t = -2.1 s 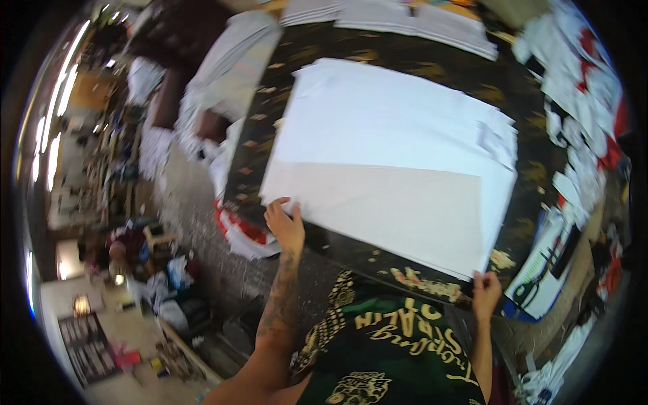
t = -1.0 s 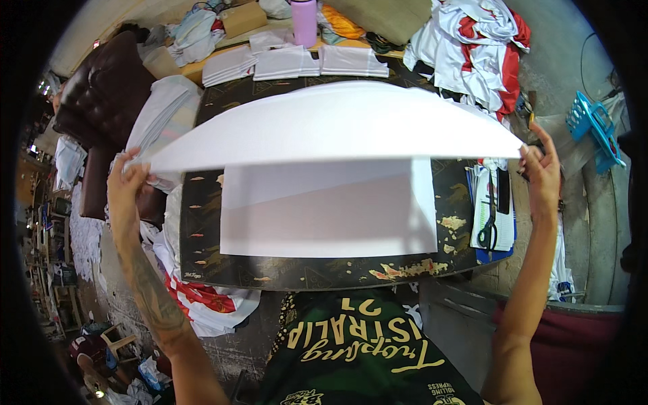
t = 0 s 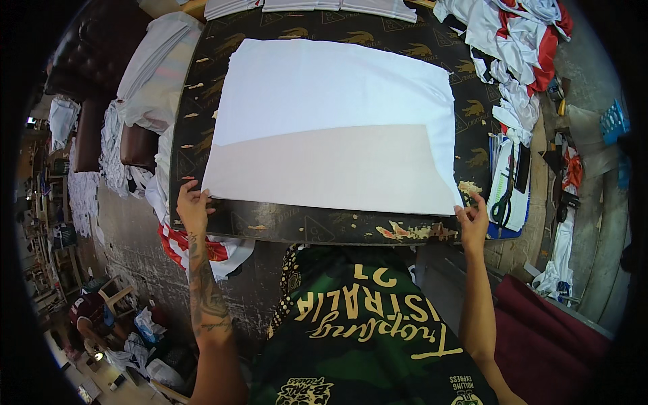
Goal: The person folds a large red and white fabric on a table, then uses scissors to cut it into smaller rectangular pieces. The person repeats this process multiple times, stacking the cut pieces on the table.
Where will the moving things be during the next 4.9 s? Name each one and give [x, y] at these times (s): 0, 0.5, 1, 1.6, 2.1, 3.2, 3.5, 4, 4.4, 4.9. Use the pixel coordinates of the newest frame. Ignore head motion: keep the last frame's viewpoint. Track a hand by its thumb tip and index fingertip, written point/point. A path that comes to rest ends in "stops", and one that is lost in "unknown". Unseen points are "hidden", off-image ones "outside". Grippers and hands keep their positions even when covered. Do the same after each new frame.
white fabric with pale pink panel: [332, 142] [334, 143] [342, 155] [338, 144] [340, 143] [334, 144] [333, 144] [333, 144] [340, 144] [342, 151]
large green-handled scissors: [505, 194] [505, 194] [505, 194] [505, 194] [505, 194] hidden hidden [508, 187] [507, 234] [432, 243]
left hand: [208, 189]/[198, 181] [309, 166]/[304, 149] [424, 104]/[428, 104] [377, 205]/[378, 193] [333, 211]/[337, 208] [224, 204]/[221, 203] [212, 204]/[211, 203] [401, 179]/[405, 166] [421, 215]/[422, 208] [419, 222]/[425, 214]
right hand: [456, 207]/[467, 193] [442, 212]/[446, 211] [443, 221]/[446, 228] [451, 184]/[451, 197] [440, 212]/[443, 220] [384, 215]/[388, 221] [455, 201]/[458, 205] [493, 207]/[504, 199] [481, 259]/[482, 256] [408, 274]/[411, 265]

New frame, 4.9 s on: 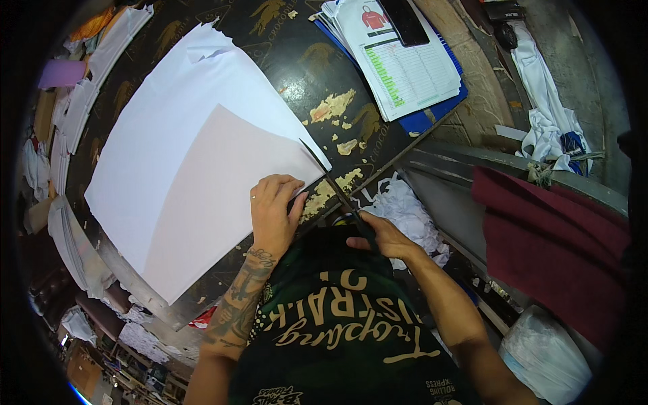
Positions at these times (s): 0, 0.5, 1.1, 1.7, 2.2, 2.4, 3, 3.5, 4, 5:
white fabric with pale pink panel: [213, 172] [217, 172] [219, 175] [217, 176] [216, 176] [203, 182] [212, 191] [216, 199] [214, 202] [222, 194]
large green-handled scissors: [344, 197] [351, 195] [350, 170] [291, 153] [271, 144] [279, 115] [249, 72] [222, 101] [194, 146] [154, 235]
left hand: [303, 197]/[300, 186] [308, 198]/[306, 184] [311, 201]/[309, 185] [314, 208]/[309, 194] [316, 203]/[311, 188] [230, 146]/[218, 132] [272, 147]/[249, 132] [270, 141]/[249, 129] [281, 135]/[255, 123] [288, 128]/[272, 114]
right hand: [345, 243]/[350, 222] [362, 243]/[386, 233] [370, 217]/[399, 199] [317, 206]/[347, 193] [289, 190]/[318, 187] [322, 145]/[356, 146] [294, 58]/[296, 34] [263, 89]/[261, 53] [230, 130]/[227, 95] [173, 234]/[167, 197]

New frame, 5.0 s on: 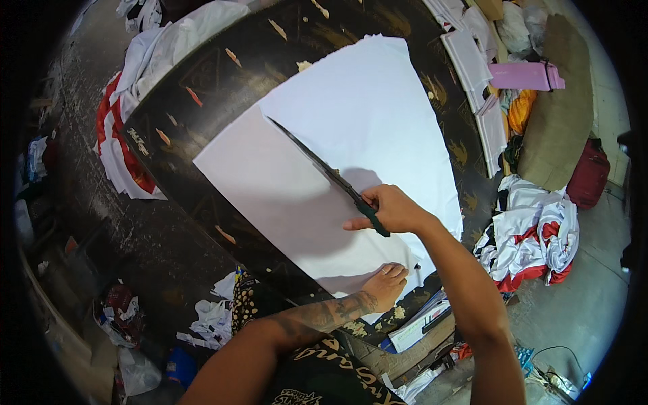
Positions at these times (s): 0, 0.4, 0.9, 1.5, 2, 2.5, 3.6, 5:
white fabric with pale pink panel: [314, 202] [320, 199] [328, 222] [342, 251] [316, 219] [301, 199] [481, 209] [481, 209]
large green-handled scissors: [339, 182] [327, 169] [447, 339] [428, 328] hidden hidden [431, 324] [431, 324]
folded pale fabric panel: [491, 134] [491, 134] [491, 134] [491, 134] [491, 134] [491, 134] [491, 134] [387, 189]
left hand: [394, 295]/[400, 282] [391, 290]/[400, 279] [432, 243]/[433, 238] [374, 325]/[376, 319] [270, 200]/[254, 188] [271, 221]/[262, 206] [492, 175]/[497, 156] [349, 189]/[357, 179]
right hand: [349, 231]/[382, 221] [332, 209]/[367, 211] [434, 337]/[431, 341] [402, 326]/[426, 321] [390, 235]/[403, 219] [360, 221]/[365, 206] [401, 258]/[425, 258] [411, 219]/[421, 210]

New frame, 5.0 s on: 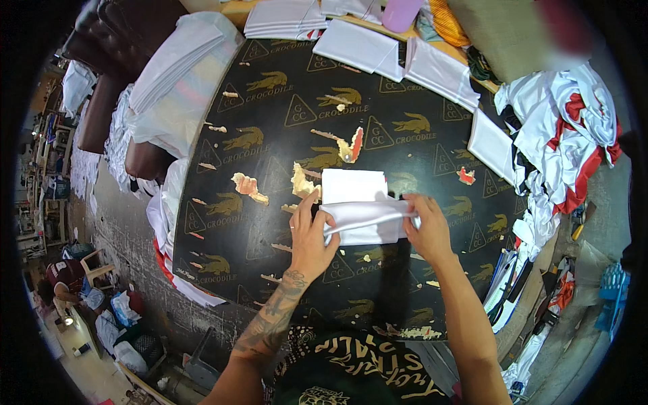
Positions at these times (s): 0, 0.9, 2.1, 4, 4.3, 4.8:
folded pale fabric panel: [361, 210] [367, 209] [362, 45] stops
large red and white fabric: [562, 127] [562, 127] [562, 127] [562, 127] [572, 128] [517, 176]
left hand: [332, 229]/[329, 220] [333, 192]/[328, 187] [379, 67]/[375, 58] [399, 199]/[395, 166] [396, 197]/[390, 163] [417, 192]/[402, 156]
right hand: [407, 218]/[409, 204] [409, 203]/[417, 190] [425, 228]/[451, 216] [558, 152]/[553, 161] [603, 134]/[601, 144] [484, 250]/[479, 251]

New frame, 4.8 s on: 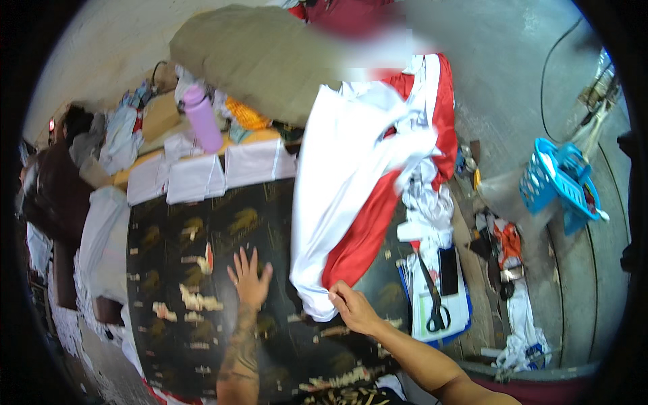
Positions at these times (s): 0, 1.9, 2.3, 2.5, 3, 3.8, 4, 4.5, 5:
large green-handled scissors: [434, 299] [434, 299] [434, 299] [434, 299] [434, 299] [434, 299] [434, 299] [438, 288] [437, 340]
large red and white fabric: [354, 197] [226, 336] [231, 348] [210, 401] [219, 316] [239, 305] [241, 303] [241, 303] [247, 309]
left hand: [273, 268]/[250, 247] [254, 396]/[239, 389] [208, 367]/[195, 357] [90, 372]/[91, 367] [174, 369]/[156, 366] [172, 249]/[153, 232] [176, 250]/[156, 234] [218, 364]/[191, 348] [317, 386]/[314, 383]
right hand: [342, 283]/[343, 286] [314, 351]/[298, 334] [291, 402]/[290, 378] [355, 382]/[339, 375] [310, 367]/[314, 339] [310, 327]/[322, 298] [341, 299]/[353, 270] [437, 313]/[447, 296] [433, 365]/[436, 362]

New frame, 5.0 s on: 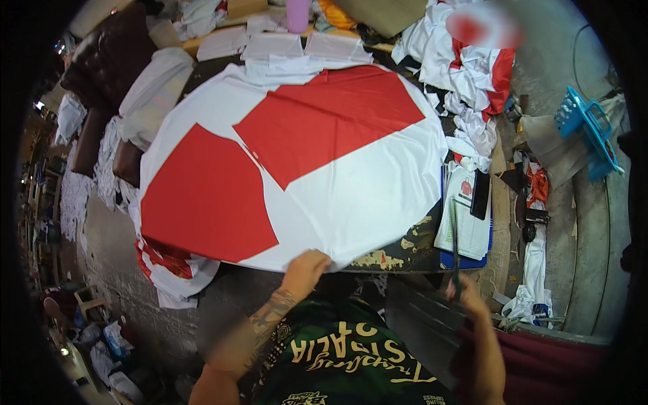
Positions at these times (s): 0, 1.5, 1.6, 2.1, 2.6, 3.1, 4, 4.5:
large green-handled scissors: [456, 258] [291, 204] [282, 193] [254, 156] [215, 107] [378, 160] [462, 215] [462, 215]
large red and white fabric: [283, 167] [262, 186] [260, 186] [256, 189] [240, 188] [209, 219] [267, 241] [171, 219]
red and white fabric cut piece: hidden hidden hidden hidden hidden [338, 139] [400, 202] [432, 41]
left hand: [327, 266]/[325, 261] [326, 283]/[328, 275] [324, 280]/[327, 274] [329, 274]/[335, 275] [218, 154]/[195, 146] [237, 145]/[223, 137] [278, 256]/[261, 252] [121, 150]/[128, 133]
right hand: [444, 286]/[447, 287] [295, 238]/[321, 247] [286, 229]/[313, 237] [253, 188]/[283, 192] [211, 124]/[235, 135] [360, 190]/[378, 200] [426, 191]/[427, 161] [256, 259]/[260, 247]

